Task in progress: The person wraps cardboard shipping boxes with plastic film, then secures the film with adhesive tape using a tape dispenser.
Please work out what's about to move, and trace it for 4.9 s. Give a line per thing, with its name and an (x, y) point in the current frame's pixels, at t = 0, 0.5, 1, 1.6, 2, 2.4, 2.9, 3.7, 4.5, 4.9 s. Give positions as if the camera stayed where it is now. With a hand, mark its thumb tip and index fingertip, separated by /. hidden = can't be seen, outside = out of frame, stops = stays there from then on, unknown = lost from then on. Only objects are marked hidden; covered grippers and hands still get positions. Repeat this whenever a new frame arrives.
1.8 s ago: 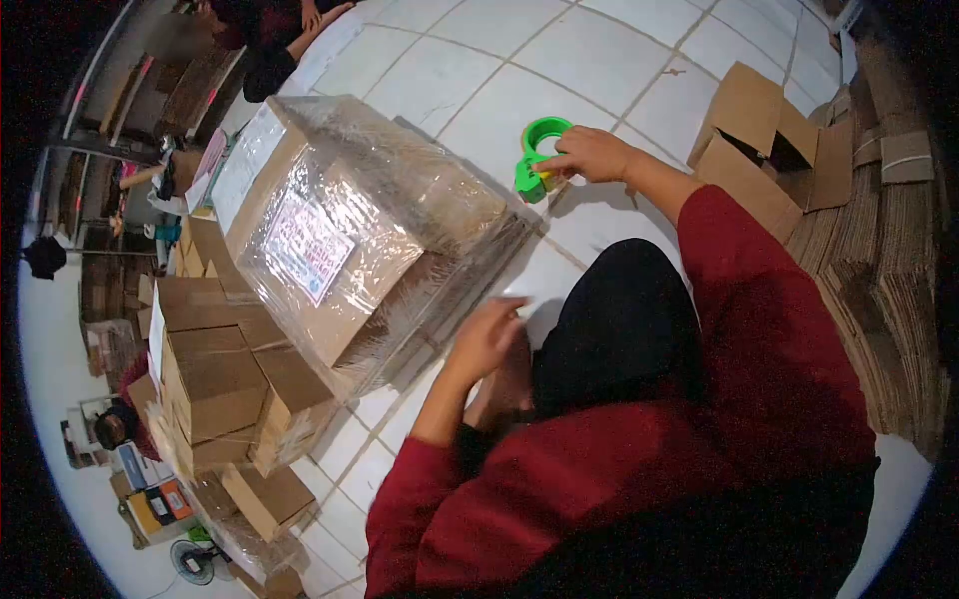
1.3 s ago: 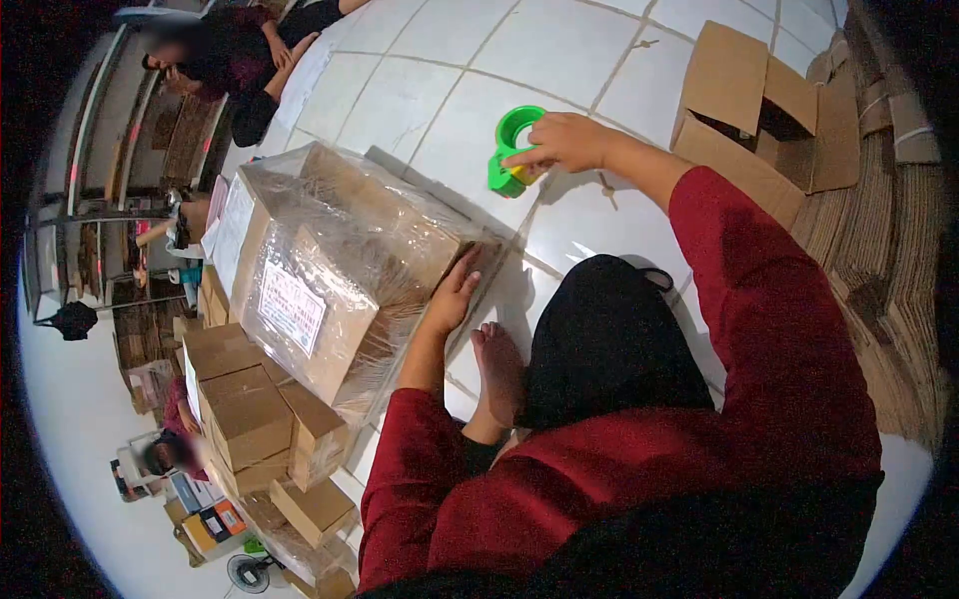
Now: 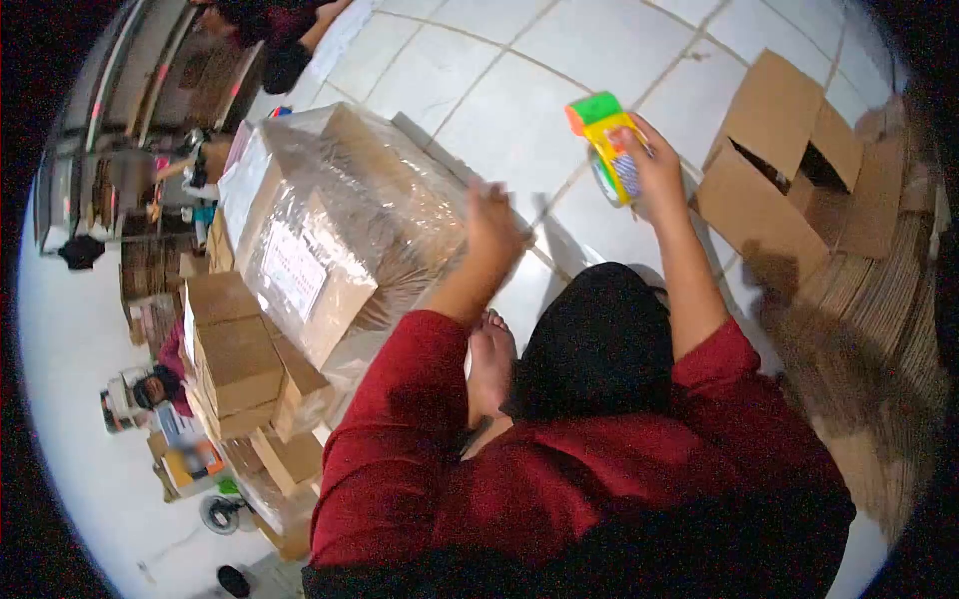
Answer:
green and yellow tape dispenser: (608, 144) (452, 411) (389, 438) (393, 417) (387, 409) (396, 394) (401, 388) (410, 366) (501, 243) (505, 223)
left hand: (523, 227)/(505, 199) (399, 414)/(433, 391) (371, 432)/(380, 424) (346, 391)/(352, 387) (337, 378)/(342, 376) (340, 363)/(346, 361) (346, 352)/(345, 344) (332, 369)/(344, 351) (474, 398)/(483, 342) (413, 371)/(424, 361)
right hand: (620, 133)/(628, 118) (476, 434)/(451, 382) (401, 457)/(374, 425) (413, 430)/(383, 413) (406, 423)/(379, 409) (416, 408)/(388, 395) (421, 403)/(392, 390) (429, 382)/(404, 367) (521, 262)/(498, 254) (534, 245)/(500, 235)

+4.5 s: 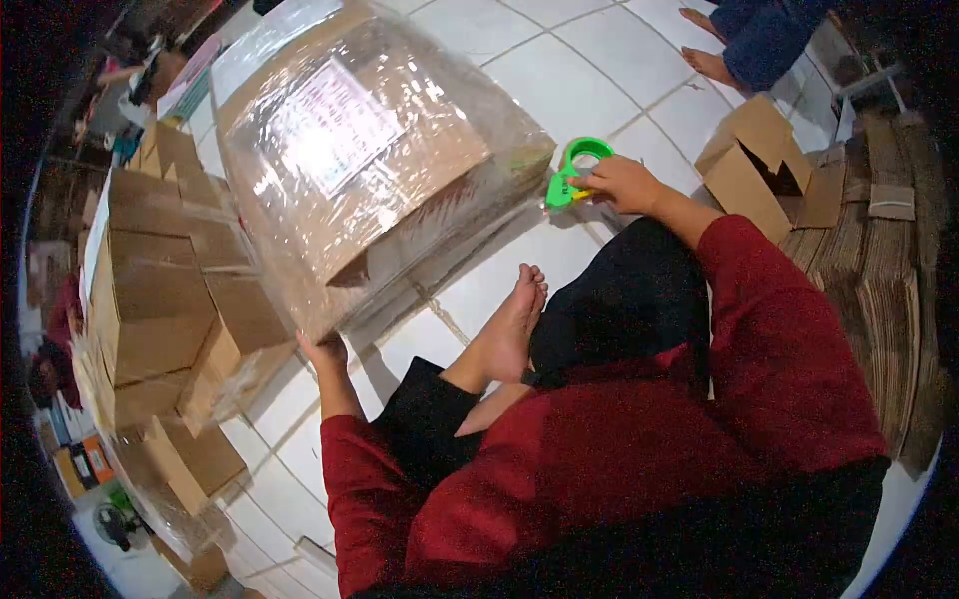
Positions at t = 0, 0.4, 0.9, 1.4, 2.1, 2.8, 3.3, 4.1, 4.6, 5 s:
green and yellow tape dispenser: (577, 172) (577, 157) (603, 132) (605, 117) (582, 118) (648, 93) (659, 101) (435, 404) (380, 388) (391, 373)
left hand: (553, 326)/(536, 273) (417, 319)/(425, 310) (534, 218)/(522, 202) (566, 199)/(553, 176) (547, 179)/(540, 165) (552, 130)/(532, 119) (583, 207)/(576, 172) (389, 401)/(407, 389) (327, 391)/(330, 389) (318, 342)/(318, 338)
right hand: (593, 193)/(571, 182) (597, 184)/(571, 166) (615, 160)/(593, 143) (616, 143)/(596, 126) (589, 150)/(570, 125) (661, 86)/(652, 84) (677, 99)/(669, 96) (457, 414)/(429, 381) (398, 401)/(400, 373) (407, 393)/(412, 376)

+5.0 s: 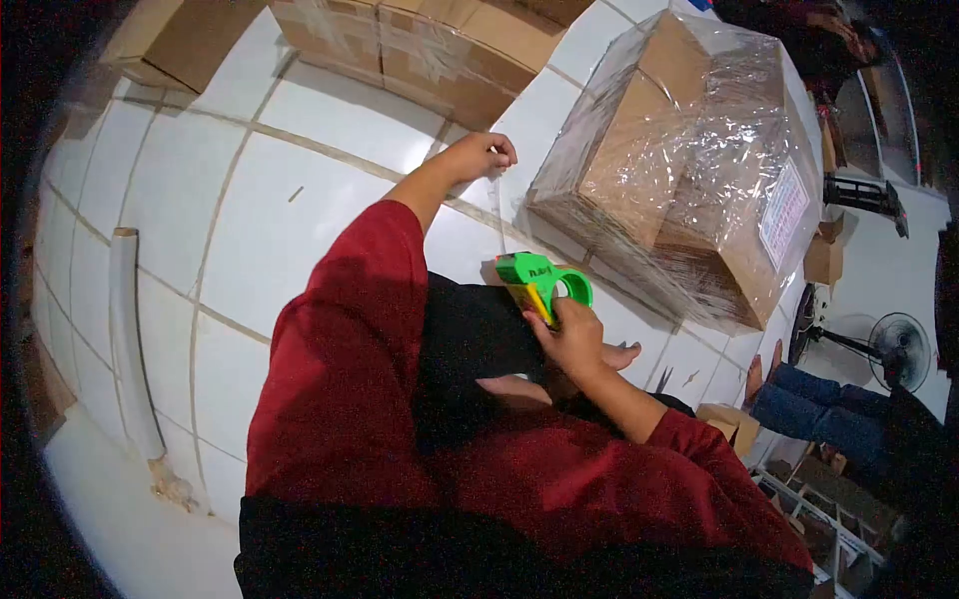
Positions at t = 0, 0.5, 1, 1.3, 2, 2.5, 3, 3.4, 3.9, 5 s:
green and yellow tape dispenser: (542, 286) (540, 267) (551, 265) (551, 267) (557, 264) (562, 266) (610, 295) (649, 321) (678, 334) (694, 359)
left hand: (509, 164)/(514, 163) (522, 159)/(524, 155) (537, 159)/(543, 151) (542, 160)/(548, 157) (541, 140)/(538, 126) (553, 164)/(555, 170) (548, 158)/(553, 165) (550, 169)/(552, 168) (739, 386)/(723, 395) (655, 326)/(658, 315)
right hand: (532, 317)/(556, 314) (520, 295)/(546, 294) (533, 292)/(556, 289) (534, 295)/(557, 292) (544, 292)/(569, 292) (551, 292)/(574, 292) (605, 316)/(617, 315) (641, 338)/(650, 338) (670, 353)/(677, 350) (684, 378)/(688, 371)

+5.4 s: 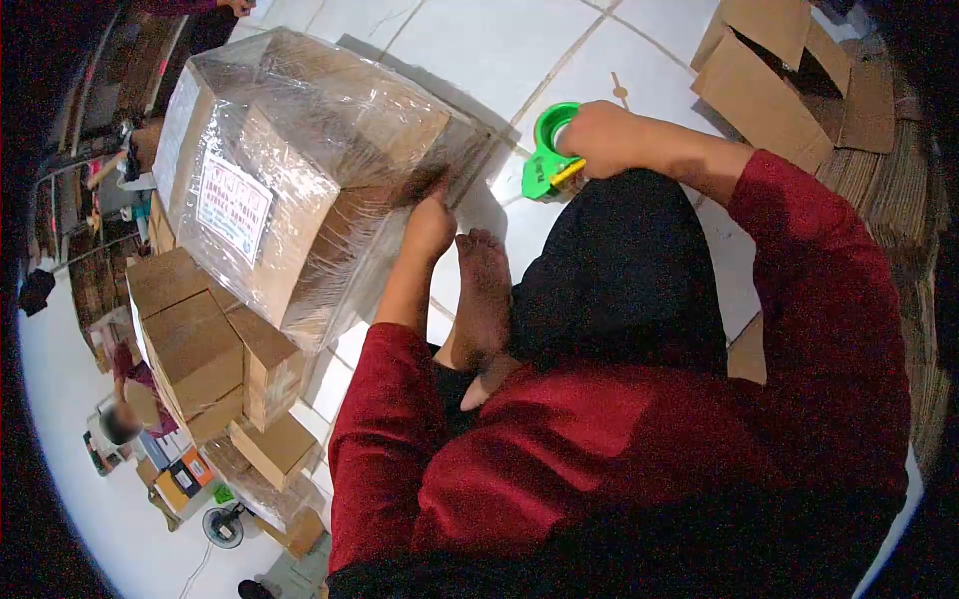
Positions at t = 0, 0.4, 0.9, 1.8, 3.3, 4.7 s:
green and yellow tape dispenser: (553, 153) (519, 105) (505, 95) (525, 65) (513, 17) (546, 158)
left hand: (442, 211)/(446, 181) (453, 198)/(445, 178) (496, 200)/(489, 178) (486, 170)/(486, 141) (495, 105)/(476, 96) (510, 169)/(511, 160)
right hand: (594, 163)/(587, 154) (548, 118)/(543, 107) (536, 102)/(529, 93) (550, 77)/(546, 61) (521, 18)/(532, 20) (588, 163)/(581, 144)

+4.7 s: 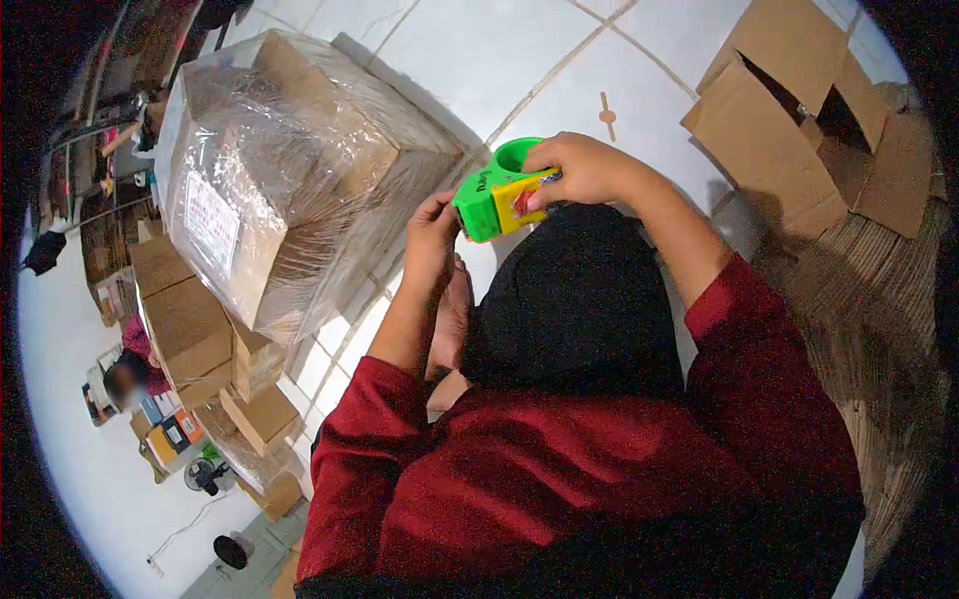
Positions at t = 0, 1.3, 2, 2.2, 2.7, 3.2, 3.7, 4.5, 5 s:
green and yellow tape dispenser: (503, 192) (518, 117) (595, 60) (589, 88) (630, 95) stops
left hand: (460, 205)/(464, 193) (485, 165)/(479, 166) (524, 185)/(520, 185) (333, 101)/(332, 102) (369, 221)/(368, 207) (457, 208)/(437, 188) (452, 208)/(429, 192) (502, 190)/(504, 185) (427, 186)/(426, 184)
right hand: (539, 206)/(537, 182) (531, 129)/(572, 129) (527, 72)/(558, 76) (586, 93)/(613, 99) (471, 129)/(424, 145) (466, 152)/(463, 146) (450, 145)/(441, 133) (422, 134)/(420, 135) (472, 149)/(476, 156)

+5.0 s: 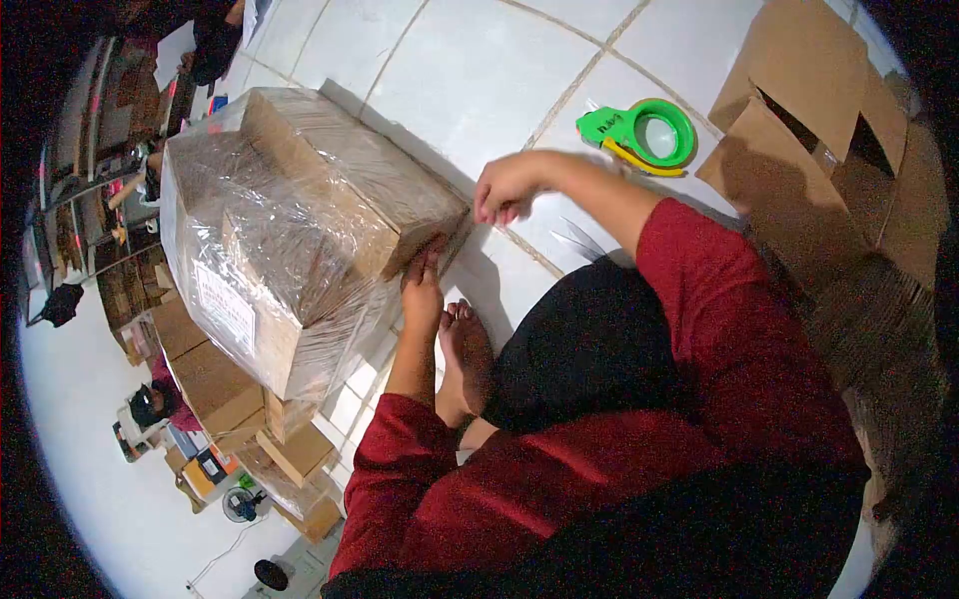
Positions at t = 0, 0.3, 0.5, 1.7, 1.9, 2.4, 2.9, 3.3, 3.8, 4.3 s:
green and yellow tape dispenser: (640, 136) (640, 136) (640, 136) (640, 136) (640, 136) (617, 156) (639, 204) (662, 225) stops
left hand: (435, 254)/(434, 248) (480, 249)/(479, 232) (483, 249)/(478, 230) (500, 251)/(496, 222) (498, 343)/(497, 313) (459, 423)/(455, 404) (458, 455)/(455, 436) (365, 435)/(365, 421) (283, 445)/(271, 441) (432, 225)/(426, 206)
right hand: (477, 211)/(482, 216) (488, 158)/(495, 169) (532, 158)/(533, 160) (578, 229)/(577, 210) (615, 133)/(643, 75) (645, 120)/(635, 112) (660, 186)/(666, 171) (610, 212)/(603, 172) (477, 193)/(471, 193) (463, 207)/(467, 206)

